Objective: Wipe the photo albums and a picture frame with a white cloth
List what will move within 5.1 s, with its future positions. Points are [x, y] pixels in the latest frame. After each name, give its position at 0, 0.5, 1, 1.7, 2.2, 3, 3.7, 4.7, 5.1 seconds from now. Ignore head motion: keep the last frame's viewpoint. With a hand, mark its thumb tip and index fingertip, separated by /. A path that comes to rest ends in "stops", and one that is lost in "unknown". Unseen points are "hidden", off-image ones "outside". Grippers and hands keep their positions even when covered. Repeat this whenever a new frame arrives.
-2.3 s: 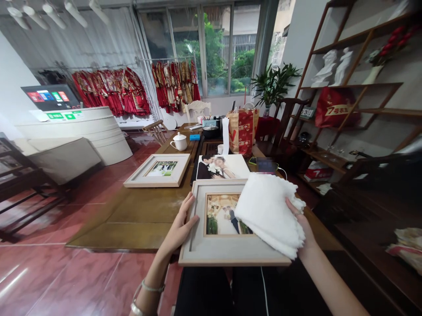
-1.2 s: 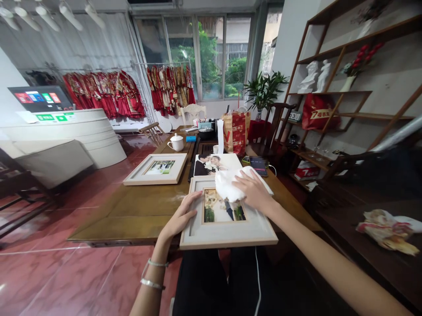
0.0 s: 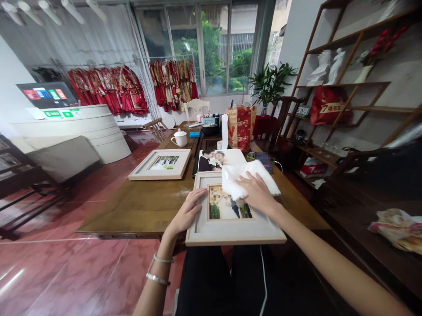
white cloth: [247, 180] [261, 209] [222, 215] [216, 232] [256, 188] [253, 176] [249, 204] [250, 183] [240, 196]
left hand: [201, 204]/[209, 191] [199, 205]/[207, 191] [198, 197]/[204, 188] [194, 195]/[205, 189] [200, 207]/[208, 192] stops
right hand: [244, 196]/[235, 183] [268, 224]/[249, 213] [222, 236]/[207, 217] [223, 258]/[200, 235] [257, 200]/[246, 189] [258, 192]/[242, 178] [265, 219]/[242, 207] [264, 201]/[246, 192] [251, 213]/[231, 200]

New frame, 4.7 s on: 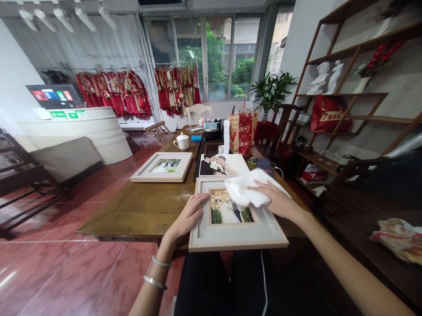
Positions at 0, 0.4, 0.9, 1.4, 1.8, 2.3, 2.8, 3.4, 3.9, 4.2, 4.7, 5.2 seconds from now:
white cloth: [252, 187] [242, 200] [255, 190] [249, 218] [257, 193] [253, 220] [252, 186] [264, 236] [263, 198] [230, 232] [253, 213] [249, 180]
right hand: [265, 206]/[248, 196] [253, 217]/[233, 204] [266, 202]/[250, 193] [268, 234]/[242, 222] [270, 205]/[252, 195] [265, 230]/[242, 219] [259, 198]/[246, 185] [282, 247]/[253, 240] [262, 218]/[246, 200] [238, 258]/[213, 231] [271, 230]/[255, 211] [253, 196]/[239, 182]

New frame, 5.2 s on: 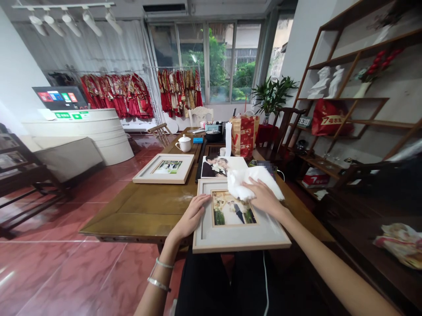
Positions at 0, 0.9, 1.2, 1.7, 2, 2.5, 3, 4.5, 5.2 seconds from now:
white cloth: [252, 183] [243, 190] [263, 225] [238, 179] [248, 211] [255, 181] [268, 234] [231, 225] [229, 178]
right hand: [255, 199]/[241, 185] [254, 209]/[234, 196] [285, 238]/[257, 226] [244, 195]/[228, 184] [264, 224]/[239, 216] [262, 193]/[247, 182] [285, 255]/[255, 235] [240, 248]/[216, 233] [231, 189]/[220, 183]

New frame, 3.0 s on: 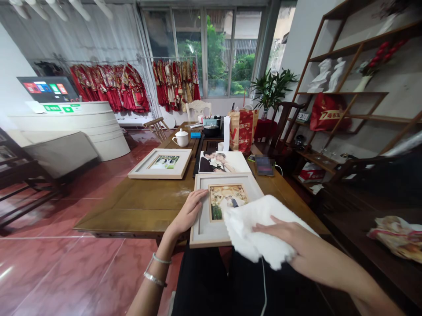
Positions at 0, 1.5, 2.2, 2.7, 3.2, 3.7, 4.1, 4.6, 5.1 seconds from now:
white cloth: [265, 228] [228, 220] [227, 172] [248, 173] [214, 175] [254, 177] [262, 211] [243, 191] [252, 184]
right hand: [282, 250]/[252, 230] [238, 243]/[212, 228] [229, 184]/[217, 177] [247, 186]/[236, 178] [217, 188]/[206, 178] [262, 193]/[247, 179] [282, 229]/[257, 214] [255, 211]/[231, 196] [263, 200]/[244, 188]

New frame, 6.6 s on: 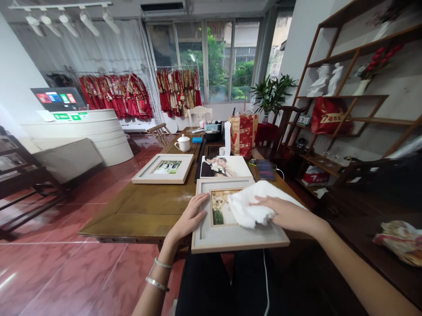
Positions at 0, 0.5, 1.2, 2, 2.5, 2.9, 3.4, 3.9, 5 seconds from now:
white cloth: [260, 204] [251, 193] [246, 179] [242, 190] [241, 205] [263, 212] [248, 181] [266, 231] [259, 218]
right hand: [276, 217]/[251, 205] [262, 216]/[241, 199] [251, 195]/[239, 182] [249, 204]/[237, 189] [252, 223]/[230, 211] [278, 223]/[253, 216] [251, 197]/[237, 184] [284, 243]/[255, 233] [278, 229]/[253, 225]

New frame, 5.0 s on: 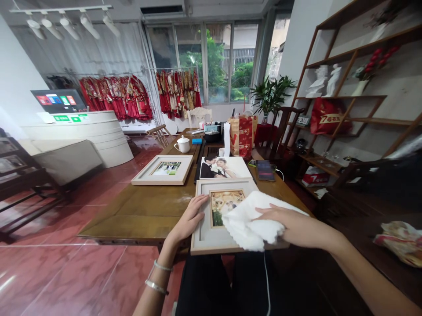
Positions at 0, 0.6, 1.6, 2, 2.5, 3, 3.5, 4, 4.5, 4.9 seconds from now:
white cloth: [258, 219] [239, 193] [244, 194] [252, 214] [244, 194] [255, 206] [240, 207] [260, 199] [228, 236] [258, 219]
left hand: [203, 213]/[212, 198] [203, 212]/[212, 198] [198, 215]/[210, 196] [198, 217]/[212, 199] [202, 213]/[213, 200] [199, 218]/[213, 201] [202, 213]/[212, 201] [201, 213]/[211, 198] [201, 203]/[210, 197] [203, 206]/[210, 197]
right hand: [278, 231]/[252, 227] [247, 209]/[229, 200] [252, 209]/[235, 200] [269, 227]/[246, 218] [253, 212]/[234, 201] [273, 219]/[249, 209] [250, 224]/[229, 211] [271, 218]/[249, 205] [241, 257]/[213, 253] [271, 239]/[245, 226]

